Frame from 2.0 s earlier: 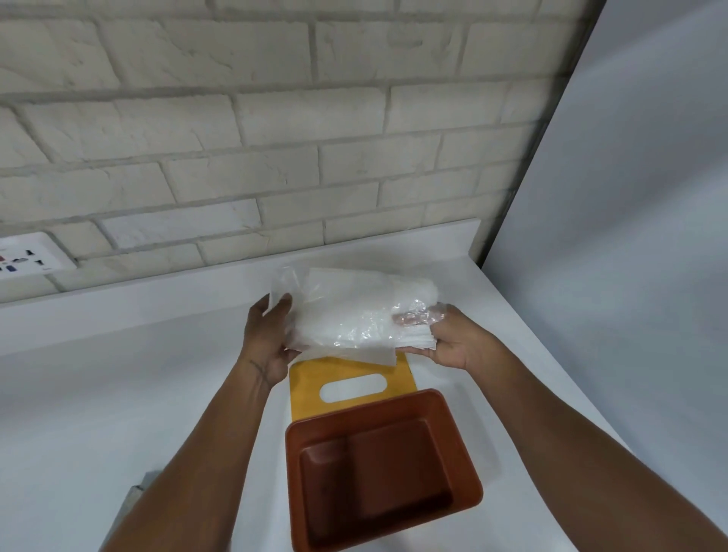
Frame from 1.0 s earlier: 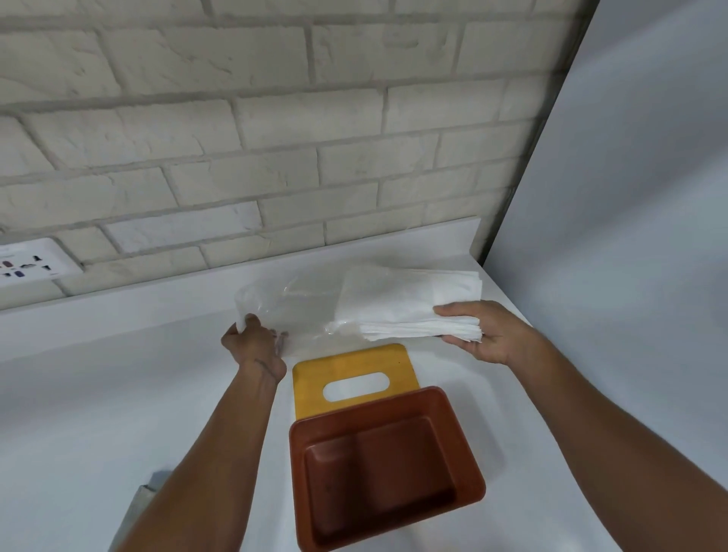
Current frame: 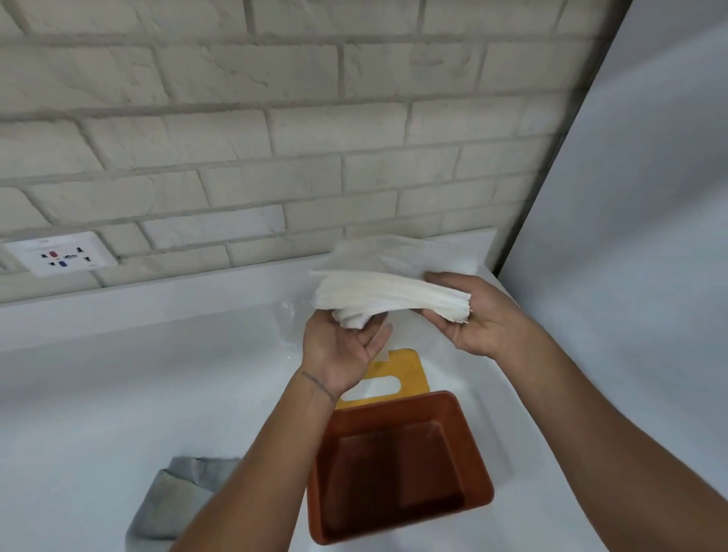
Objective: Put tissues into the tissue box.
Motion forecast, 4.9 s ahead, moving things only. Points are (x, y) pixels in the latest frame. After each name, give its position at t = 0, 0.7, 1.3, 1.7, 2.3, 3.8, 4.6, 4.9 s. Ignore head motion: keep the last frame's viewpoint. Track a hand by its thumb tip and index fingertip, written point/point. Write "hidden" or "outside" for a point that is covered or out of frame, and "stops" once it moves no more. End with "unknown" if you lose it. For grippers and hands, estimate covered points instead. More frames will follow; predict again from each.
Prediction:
stack of white tissues: (392, 289) (404, 330) (408, 388) (406, 408) (399, 455) (396, 451) stops
left hand: (336, 300)/(365, 294) (369, 333)/(368, 313) (368, 384)/(354, 351) (364, 393)/(359, 374) (344, 433)/(351, 401) (347, 463)/(350, 425) (375, 460)/(361, 425) (377, 451)/(374, 410)
right hand: (421, 284)/(415, 289) (442, 313)/(435, 315) (438, 358)/(434, 353) (436, 385)/(438, 349) (427, 429)/(432, 391) (444, 458)/(415, 406) (420, 443)/(415, 417) (404, 446)/(393, 408)

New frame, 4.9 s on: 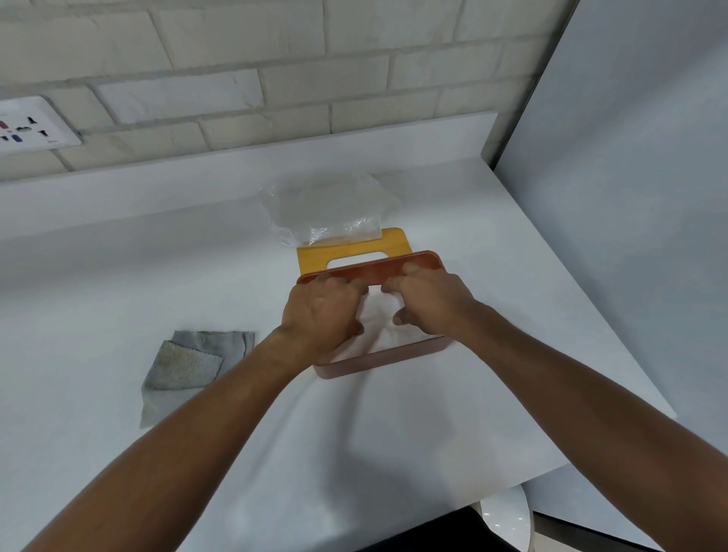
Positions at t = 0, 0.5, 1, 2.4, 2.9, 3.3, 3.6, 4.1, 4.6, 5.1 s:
left hand: (366, 320)/(364, 286) (359, 318)/(351, 304) (350, 321)/(334, 308) (375, 312)/(380, 306) (381, 303)/(388, 290) (389, 321)/(383, 294) (375, 309)/(371, 298) (392, 299)/(367, 269) (349, 219)/(332, 235) (327, 245)/(300, 260)
right hand: (392, 315)/(382, 285) (406, 306)/(413, 291) (414, 312)/(425, 289) (391, 312)/(395, 280) (381, 317)/(387, 300) (379, 307)/(381, 275) (394, 307)/(381, 277) (404, 291)/(393, 267) (410, 282)/(398, 272) (409, 244)/(417, 258)

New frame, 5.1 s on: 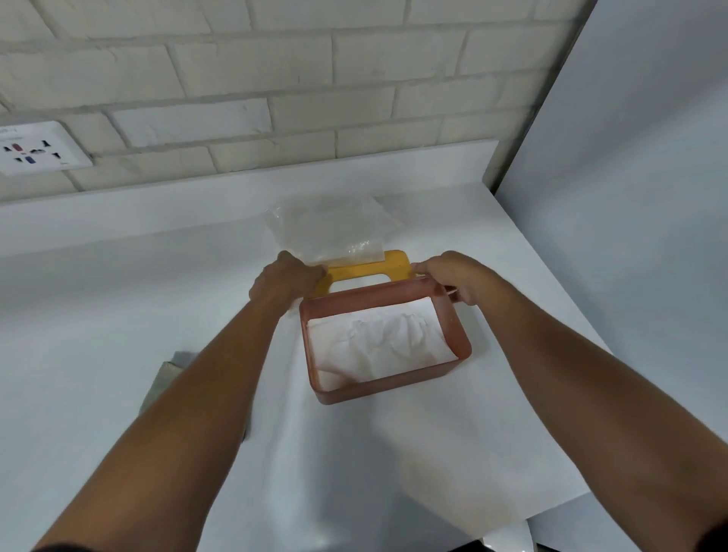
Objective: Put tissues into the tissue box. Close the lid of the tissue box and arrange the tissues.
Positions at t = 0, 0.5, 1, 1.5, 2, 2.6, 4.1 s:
yellow slotted lid: (358, 277) (364, 260) (376, 269) (389, 336) (392, 352) (398, 346) (394, 340)
left hand: (330, 268)/(303, 282) (329, 254)/(321, 263) (317, 272)/(312, 271) (360, 310)/(313, 289) (362, 336)/(312, 299) (373, 318)/(359, 276) (363, 322)/(355, 280)
right hand: (412, 268)/(420, 282) (415, 259)/(417, 262) (436, 262)/(434, 251) (450, 314)/(444, 284) (447, 328)/(443, 286) (456, 310)/(444, 288) (432, 316)/(439, 278)

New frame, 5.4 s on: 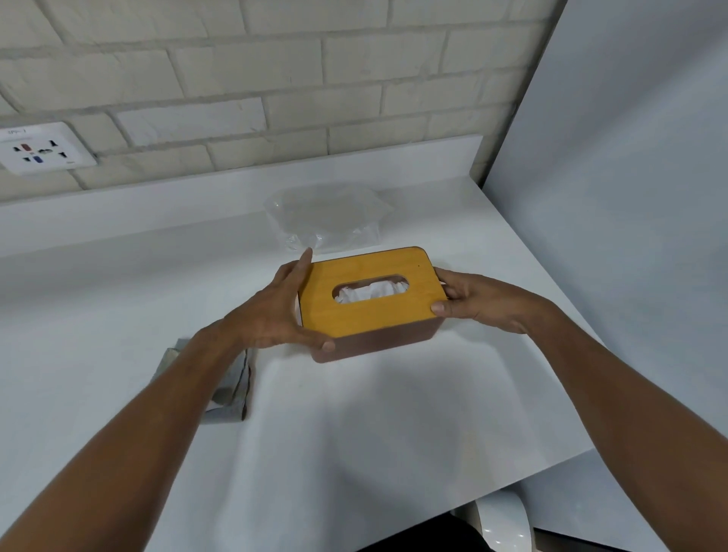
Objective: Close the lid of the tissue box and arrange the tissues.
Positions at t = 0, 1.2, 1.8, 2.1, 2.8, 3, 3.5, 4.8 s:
stack of white tissues: (371, 291) (373, 278) (374, 272) (374, 274) (372, 264) (372, 264) (363, 270) (363, 270)
left hand: (337, 349)/(312, 249) (343, 332)/(321, 239) (350, 328)/(321, 236) (354, 319)/(310, 236) (315, 255)/(321, 254) (318, 251)/(321, 252) (320, 251)/(322, 251) (322, 242)/(317, 251)
right hand: (430, 311)/(413, 278) (425, 316)/(421, 280) (431, 304)/(429, 294) (427, 296)/(429, 276) (420, 240)/(414, 245) (418, 240)/(414, 245) (413, 227)/(413, 231) (378, 272)/(372, 283)

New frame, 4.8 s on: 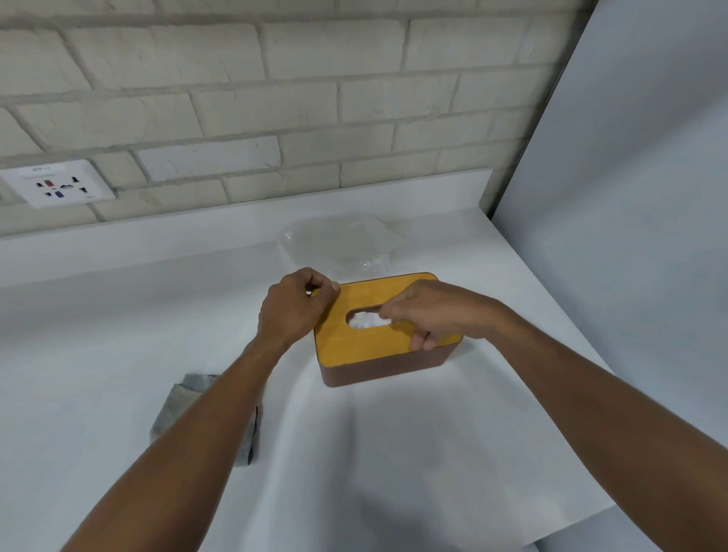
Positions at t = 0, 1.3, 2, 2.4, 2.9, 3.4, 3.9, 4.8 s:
stack of white tissues: (369, 320) (369, 320) (369, 320) (369, 320) (369, 320) (369, 320) (369, 320) (403, 322)
single white tissue: hidden (382, 311) (381, 298) (382, 276) (413, 198) (439, 218) (447, 239) (439, 259)
left hand: (334, 278)/(328, 286) (335, 277)/(330, 284) (333, 286)/(331, 285) (325, 274)/(325, 278) (356, 288)/(354, 295) (413, 308)/(412, 313) (440, 318)/(413, 321) (383, 324)/(395, 314)
right hand: (391, 312)/(384, 322) (407, 311)/(387, 302) (384, 274)/(381, 269) (387, 230)/(385, 227) (454, 144)/(458, 140) (469, 185)/(473, 181) (471, 208)/(474, 203) (443, 243)/(441, 229)

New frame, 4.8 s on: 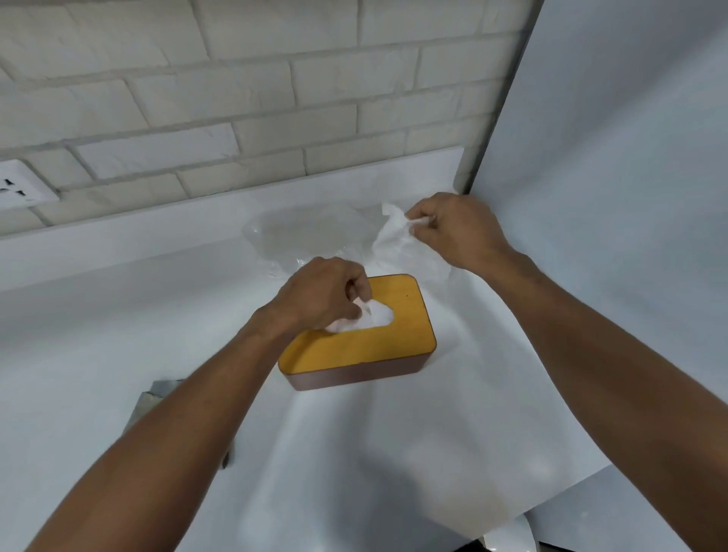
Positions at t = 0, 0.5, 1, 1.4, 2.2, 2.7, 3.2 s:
stack of white tissues: (364, 315) (349, 309) (357, 304) (357, 296) (358, 296) (354, 298) (344, 295)
single white tissue: (407, 245) (389, 240) stops
left hand: (354, 315)/(366, 304) (366, 296)/(374, 274) (333, 297)/(324, 296) (361, 291)/(328, 277) (327, 269)/(342, 257) (312, 283)/(306, 296) (317, 280)/(300, 290)
right hand: (411, 227)/(409, 213) (359, 326)/(382, 304) (383, 285)/(392, 281) (368, 322)/(376, 278) (397, 260)/(396, 270) (381, 283)/(398, 292) (379, 318)/(373, 280)

